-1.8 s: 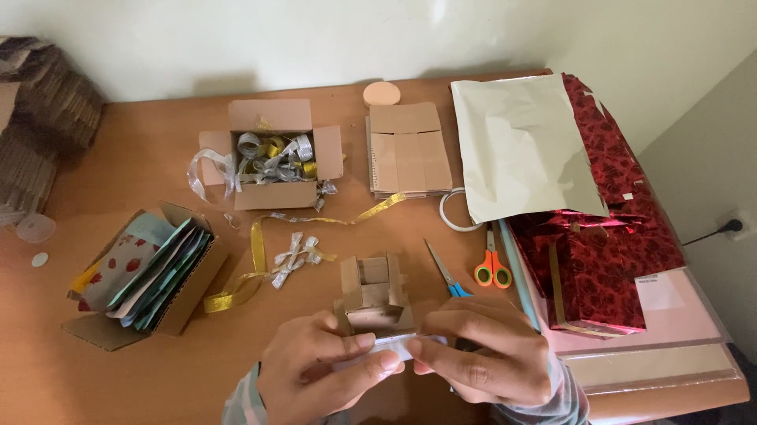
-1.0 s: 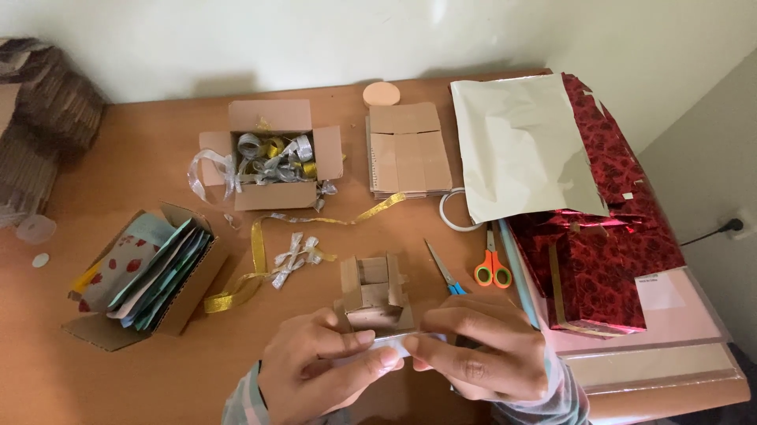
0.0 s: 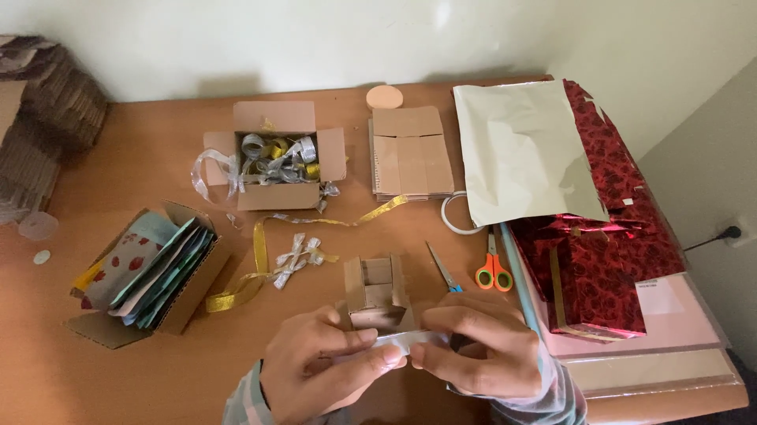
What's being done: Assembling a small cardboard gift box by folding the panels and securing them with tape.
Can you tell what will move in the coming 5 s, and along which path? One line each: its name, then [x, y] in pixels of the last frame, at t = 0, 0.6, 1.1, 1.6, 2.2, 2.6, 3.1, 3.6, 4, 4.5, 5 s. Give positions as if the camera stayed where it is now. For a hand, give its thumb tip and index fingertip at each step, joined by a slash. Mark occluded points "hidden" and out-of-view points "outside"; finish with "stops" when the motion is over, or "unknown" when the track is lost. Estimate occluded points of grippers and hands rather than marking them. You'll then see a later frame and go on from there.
roll of clear tape: [400, 347] [401, 347] [403, 346] [398, 347] [394, 341] [397, 334] [397, 334] [394, 336] [407, 387] [415, 390] [419, 333]
left hand: [392, 351]/[390, 370] [397, 353]/[377, 375] [392, 352]/[390, 376] [390, 356]/[401, 366] [387, 344]/[394, 367] [408, 351]/[388, 334] [377, 332]/[391, 331] [374, 333]/[391, 329] [383, 359]/[386, 331] [396, 357]/[384, 327] [372, 310]/[326, 323]
right hand: [417, 348]/[419, 350] [431, 350]/[414, 349] [419, 355]/[424, 340] [418, 346]/[418, 339] [421, 334]/[413, 331] [423, 324]/[419, 319] [424, 322]/[422, 314] [422, 322]/[421, 316] [423, 359]/[423, 342] [425, 348]/[421, 349] [446, 398]/[421, 332]

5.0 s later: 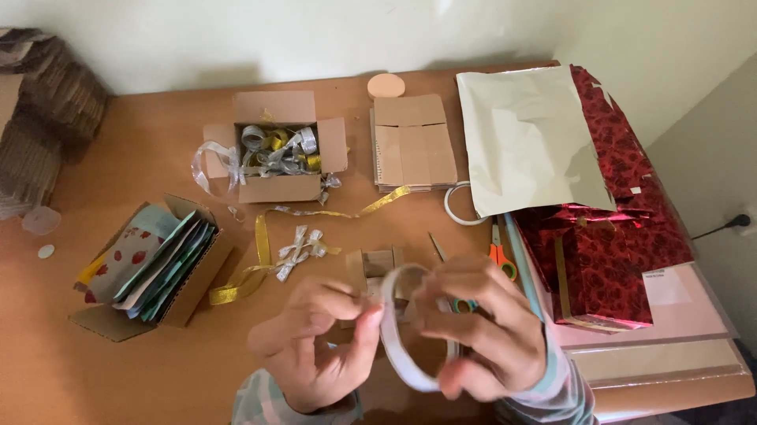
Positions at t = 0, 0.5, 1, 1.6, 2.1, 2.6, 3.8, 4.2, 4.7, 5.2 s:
roll of clear tape: [420, 327] [427, 286] [432, 286] [448, 272] [439, 281] [439, 272] [435, 281] [432, 291] [429, 296] [434, 298]
small cardboard gift box: [377, 274] [377, 274] [377, 274] [377, 274] [377, 274] [377, 274] [377, 274] [372, 291] stops
left hand: [372, 303]/[324, 317] [374, 276]/[323, 256] [379, 277]/[309, 244] [369, 265]/[298, 242] [367, 283]/[279, 259] [349, 269]/[283, 249] [365, 306]/[278, 231] [370, 303]/[289, 231] [371, 307]/[287, 229] [379, 295]/[304, 230]
right hand: [448, 393]/[423, 326] [412, 339]/[415, 305] [413, 328]/[403, 307] [428, 302]/[419, 278] [433, 305]/[417, 289] [439, 283]/[416, 273] [419, 269]/[404, 241] [405, 300]/[388, 253] [394, 308]/[393, 279] [411, 309]/[408, 268]

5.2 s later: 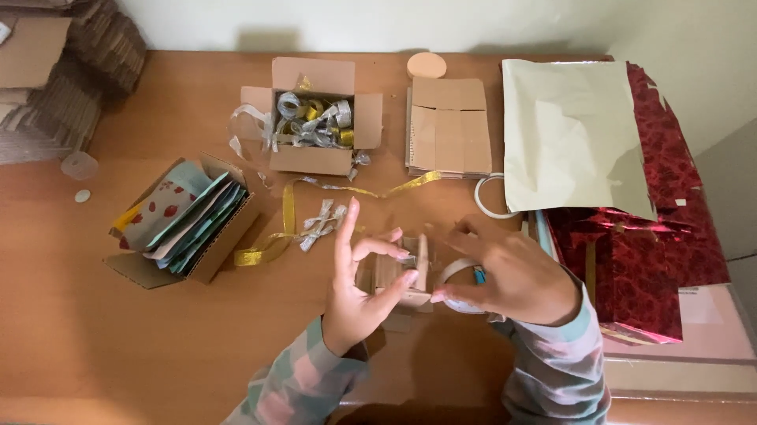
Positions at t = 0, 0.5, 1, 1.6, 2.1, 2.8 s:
roll of clear tape: [466, 286] [473, 272] [462, 271] [462, 272] [466, 297] [447, 305]
left hand: [414, 276]/[345, 201] [399, 259]/[355, 220] [375, 260]/[321, 219] [372, 255]/[314, 210] [389, 300]/[321, 210] [397, 294]/[329, 206]
right hand: [442, 294]/[442, 253] [481, 288]/[455, 271] [462, 279]/[442, 264] [447, 284]/[439, 246] [439, 287]/[426, 222] [412, 304]/[405, 244]

